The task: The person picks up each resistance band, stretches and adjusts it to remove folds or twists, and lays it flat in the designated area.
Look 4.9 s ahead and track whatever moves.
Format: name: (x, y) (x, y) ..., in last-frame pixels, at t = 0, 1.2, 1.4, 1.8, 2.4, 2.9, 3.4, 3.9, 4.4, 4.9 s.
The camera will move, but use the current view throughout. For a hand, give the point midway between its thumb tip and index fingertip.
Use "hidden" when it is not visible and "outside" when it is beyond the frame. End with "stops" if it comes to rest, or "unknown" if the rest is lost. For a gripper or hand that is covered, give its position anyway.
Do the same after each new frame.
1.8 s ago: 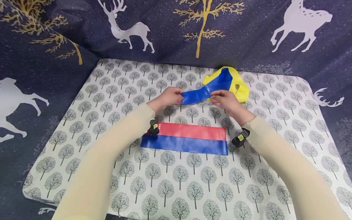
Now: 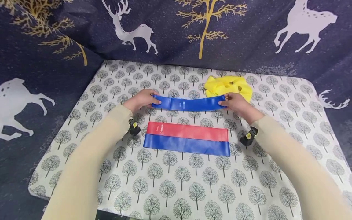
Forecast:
blue resistance band: (189, 105) (190, 114) (190, 114) (189, 114) (180, 113) (178, 112) (194, 116) (189, 116) (190, 116) (189, 119)
left hand: (159, 100) (170, 108) (170, 110) (169, 108) (147, 104) (143, 102) (159, 108) (157, 107) (154, 109) (154, 112)
right hand: (220, 102) (223, 110) (224, 110) (225, 113) (215, 115) (215, 117) (228, 118) (225, 119) stops

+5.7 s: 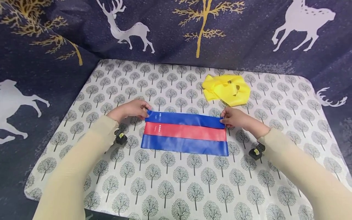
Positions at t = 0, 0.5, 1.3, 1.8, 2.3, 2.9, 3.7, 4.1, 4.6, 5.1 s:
yellow resistance band: (231, 90) (231, 90) (231, 90) (231, 90) (224, 88) (224, 89) (221, 89) (216, 92) (203, 80) (199, 75)
left hand: (149, 114) (149, 114) (153, 102) (170, 90) (181, 83) (188, 80) (205, 72) (198, 76) (182, 63) (173, 60)
right hand: (221, 121) (222, 121) (228, 101) (230, 90) (219, 84) (217, 81) (214, 75) (210, 84) (216, 91) (228, 84)

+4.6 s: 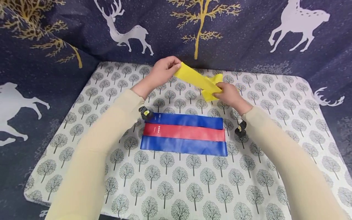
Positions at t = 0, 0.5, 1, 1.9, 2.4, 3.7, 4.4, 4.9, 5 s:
yellow resistance band: (200, 81) (197, 76) (199, 75) (191, 92) (187, 99) (184, 108) stops
yellow resistance band: (211, 94) (211, 94) (211, 94) (211, 94) (211, 94) (211, 94) (211, 94) (211, 94) (213, 86)
left hand: (180, 65) (171, 62) (163, 62) (154, 80) (150, 90) (147, 104) (150, 103) (155, 92) (159, 90)
right hand: (214, 92) (226, 85) (232, 85) (223, 93) (220, 99) (220, 110) (218, 108) (220, 94) (219, 93)

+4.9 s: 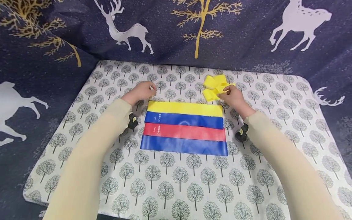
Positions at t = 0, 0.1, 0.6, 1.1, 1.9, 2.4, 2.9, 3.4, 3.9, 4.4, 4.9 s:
yellow resistance band: (217, 87) (216, 87) (217, 85) (214, 85) (199, 91) (189, 90) (180, 90) (179, 91) (178, 90) (178, 90) (182, 93)
left hand: (155, 91) (159, 89) (174, 82) (193, 73) (182, 81) (162, 79) (153, 78) (151, 78) (146, 82) (148, 90) (150, 91)
right hand: (221, 93) (219, 92) (226, 82) (218, 74) (204, 89) (223, 81) (212, 79) (207, 82) (209, 82) (211, 86) (217, 94)

